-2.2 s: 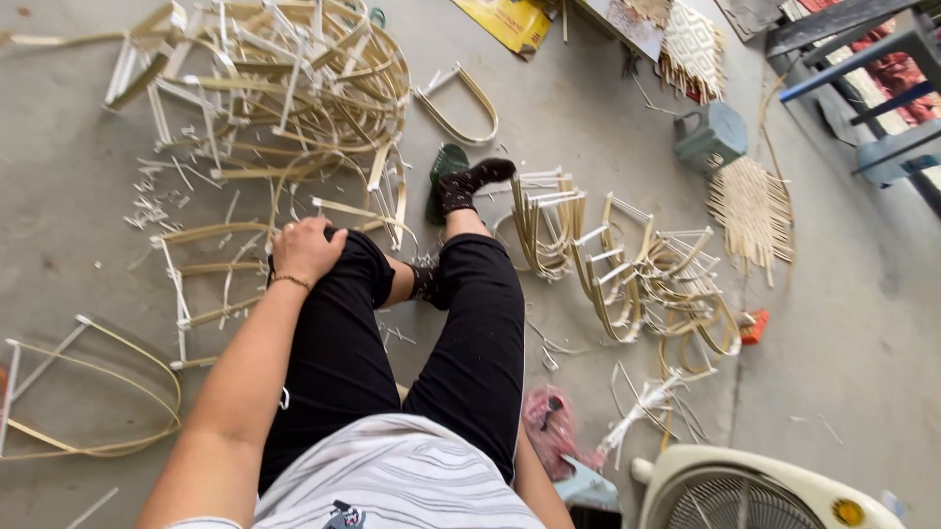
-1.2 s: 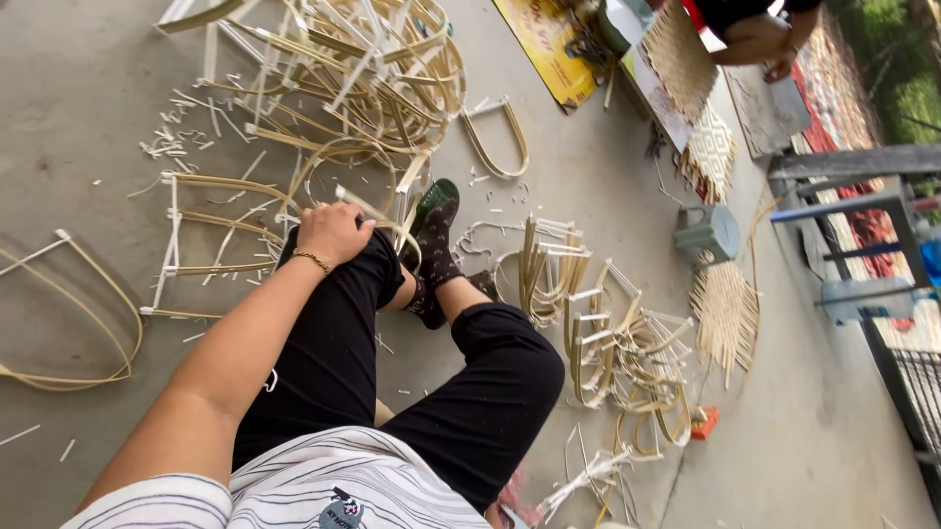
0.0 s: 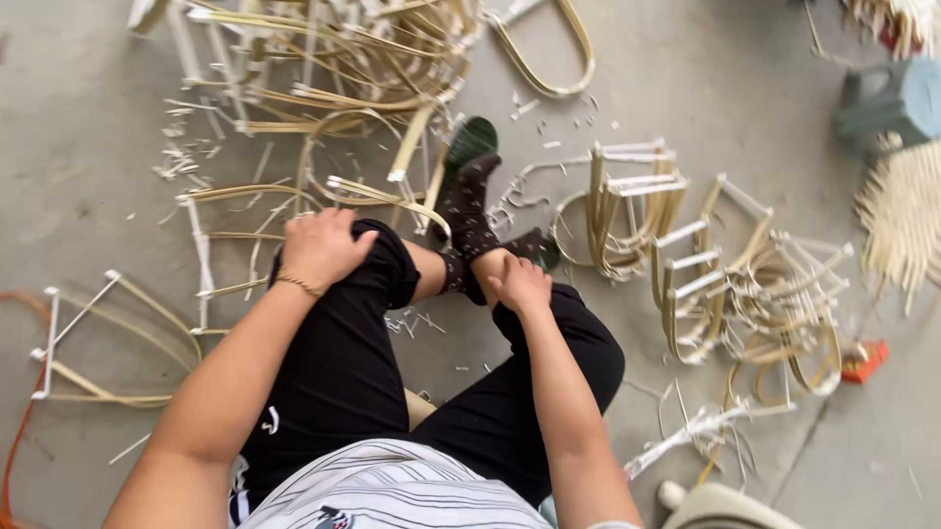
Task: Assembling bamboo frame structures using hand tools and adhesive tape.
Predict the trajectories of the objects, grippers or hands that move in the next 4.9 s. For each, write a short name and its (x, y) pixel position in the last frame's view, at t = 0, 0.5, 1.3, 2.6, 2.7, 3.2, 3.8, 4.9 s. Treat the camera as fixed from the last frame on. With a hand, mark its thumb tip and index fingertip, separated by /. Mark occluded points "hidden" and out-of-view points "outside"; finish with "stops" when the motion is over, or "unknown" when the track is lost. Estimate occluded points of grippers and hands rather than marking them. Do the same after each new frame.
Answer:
U-shaped bamboo frame with white crossbar: (541, 41) (541, 41) (541, 41) (483, 272) (485, 275) (501, 302) (504, 308) (532, 304)
left hand: (374, 236)/(347, 222) (367, 269)/(341, 205) (351, 260)/(316, 230) (450, 275)/(455, 281) (447, 277)/(452, 286) (442, 287)/(442, 290) (446, 280)/(447, 279) (462, 302)/(464, 283)
right hand: (491, 279)/(510, 254) (525, 214)/(536, 210) (539, 118)/(559, 87) (508, 351)/(491, 354) (504, 354)/(486, 359) (553, 349)/(535, 338) (552, 360)/(538, 359) (552, 359)/(545, 363)

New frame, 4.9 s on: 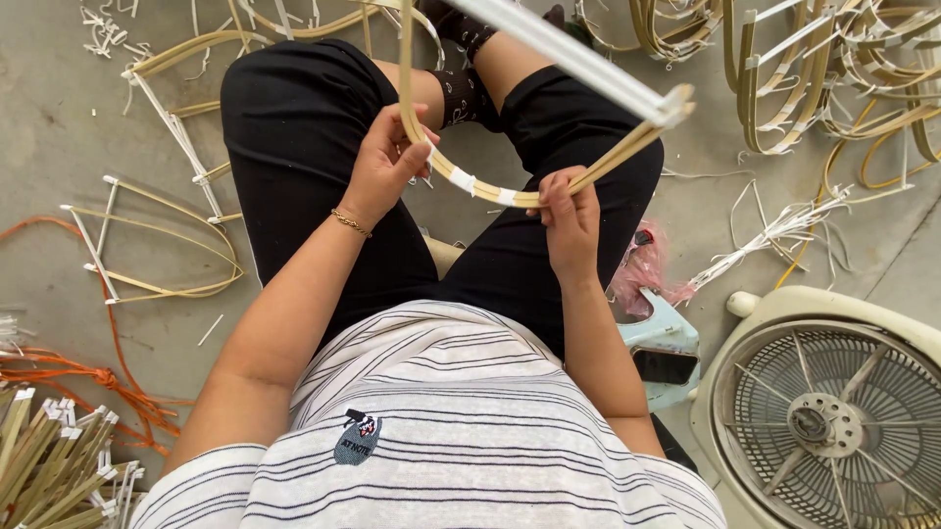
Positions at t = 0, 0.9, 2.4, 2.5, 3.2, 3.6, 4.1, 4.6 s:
U-shaped bamboo frame with white crossbar and ties: (787, 91) (787, 91) (722, 13) (710, 14) (778, 34) (603, 105) (574, 104) (548, 103)
left hand: (428, 143)/(427, 117) (442, 171)/(446, 173) (250, 91)/(213, 58) (253, 89)/(217, 54) (293, 75)/(263, 44) (481, 98)/(463, 45) (483, 93)/(496, 83) (470, 117)/(486, 121)
right hand: (557, 184)/(551, 192) (563, 159)/(537, 159) (675, 45)/(731, 26) (658, 47)/(693, 33) (749, 42)/(725, 52) (844, 193)/(745, 187) (802, 193)/(702, 181) (649, 153)/(648, 109)

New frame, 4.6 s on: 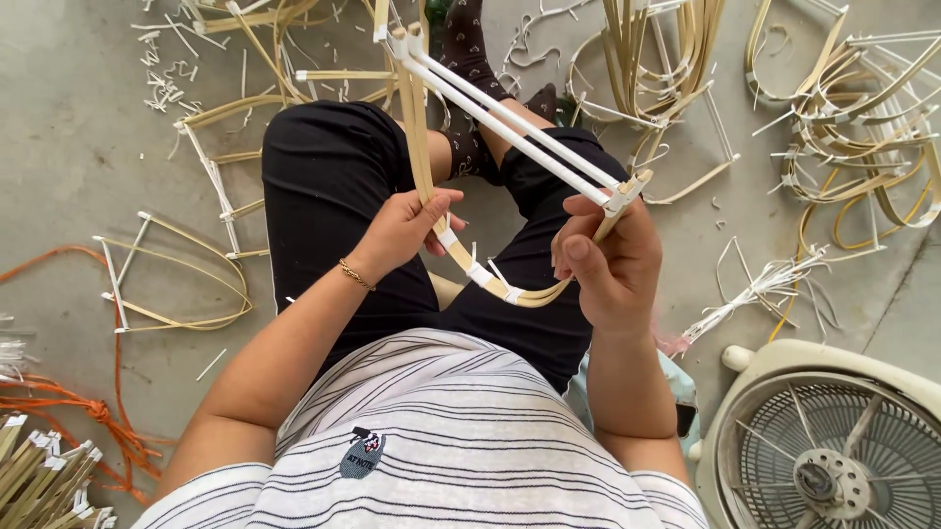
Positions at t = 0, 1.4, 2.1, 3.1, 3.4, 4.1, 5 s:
U-shaped bamboo frame with white crossbar and ties: (503, 191) (513, 132) (490, 175) (481, 166) (497, 189) (509, 198) (498, 182)
left hand: (443, 197)/(459, 199) (406, 196)/(390, 140) (414, 183)/(417, 147) (436, 217)/(447, 201) (440, 223)/(450, 212) (441, 219)/(452, 216) (440, 211)/(451, 207)
right hand: (577, 241)/(577, 203) (603, 188)/(595, 181) (544, 257)/(531, 248) (462, 194)/(475, 186) (454, 205)/(453, 209) (453, 210)/(453, 222) (453, 191)/(449, 210)

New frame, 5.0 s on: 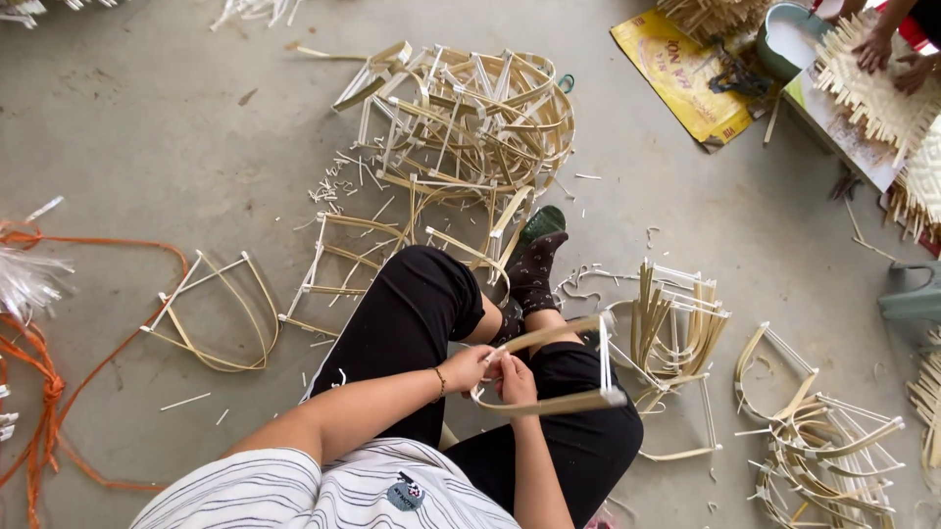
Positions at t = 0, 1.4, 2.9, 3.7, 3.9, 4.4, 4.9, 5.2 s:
U-shaped bamboo frame with white crossbar and ties: (547, 364) (560, 376) (545, 398) (552, 449) (545, 432) (549, 437) (548, 447) (548, 405)
left hand: (489, 366)/(497, 368) (506, 372)/(511, 376) (508, 374)/(521, 360) (503, 380)/(519, 358) (504, 376)/(520, 354) (503, 382)/(509, 377) (499, 384)/(503, 375) (509, 363)/(518, 362)
right hand: (505, 356)/(493, 370) (524, 354)/(516, 352) (544, 364)/(533, 357) (537, 358)/(528, 368) (531, 361)/(536, 368) (523, 371)/(515, 381) (520, 354)/(507, 365) (552, 363)/(537, 360)

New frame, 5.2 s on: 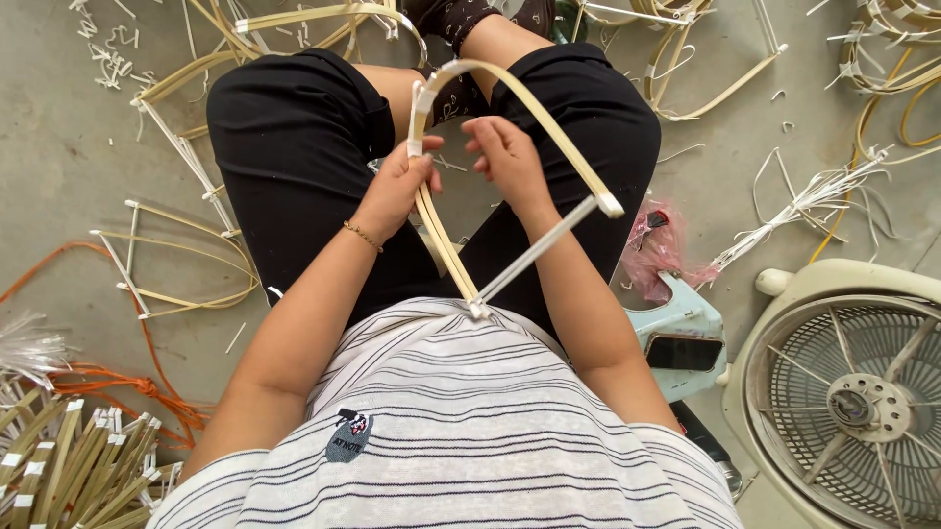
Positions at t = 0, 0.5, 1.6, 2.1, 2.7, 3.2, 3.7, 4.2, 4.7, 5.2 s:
U-shaped bamboo frame with white crossbar and ties: (503, 176) (457, 86) (461, 168) (481, 169) (455, 128) (406, 120) (411, 122) (406, 118) (400, 141) (446, 229)
left hand: (431, 158)/(444, 147) (417, 120)/(400, 112) (403, 184)/(411, 165) (446, 201)/(454, 204) (445, 206)/(462, 180) (452, 209)/(458, 168) (450, 204)/(457, 162) (448, 195)/(443, 161) (448, 193)/(441, 155) (444, 245)/(432, 209)
right hand: (479, 125)/(464, 130) (486, 138)/(474, 131) (554, 123)/(525, 150) (557, 123)/(533, 149) (468, 199)/(453, 150) (467, 188)/(455, 157) (469, 183)/(458, 154) (476, 170)/(457, 133) (472, 181)/(459, 148) (474, 216)/(473, 196)

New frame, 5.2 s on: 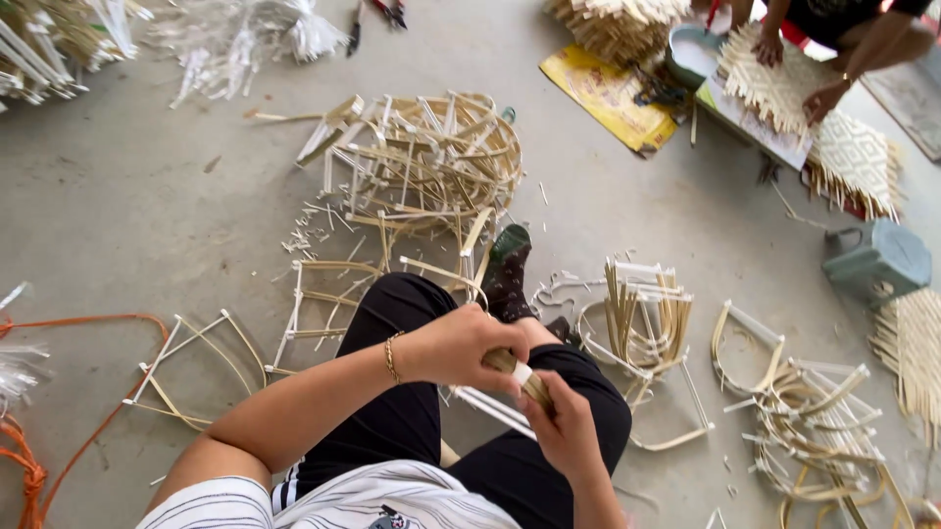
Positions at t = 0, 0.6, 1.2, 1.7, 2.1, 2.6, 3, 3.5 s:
U-shaped bamboo frame with white crossbar and ties: (507, 389) (492, 410) (556, 374) (438, 292) (503, 367) (533, 414) (518, 375) (495, 385)
left hand: (515, 387)/(515, 363) (509, 354)/(500, 346) (514, 324)/(519, 297) (469, 290)/(489, 295) (494, 323)/(511, 320) (503, 348)/(515, 346) (497, 347)/(510, 354) (480, 380)/(486, 389)
right hand: (521, 396)/(524, 383) (505, 413)/(495, 396) (491, 408)/(508, 358) (603, 402)/(601, 383) (527, 327)/(528, 311) (520, 323)/(524, 304) (515, 324)/(518, 311) (496, 359)/(491, 343)

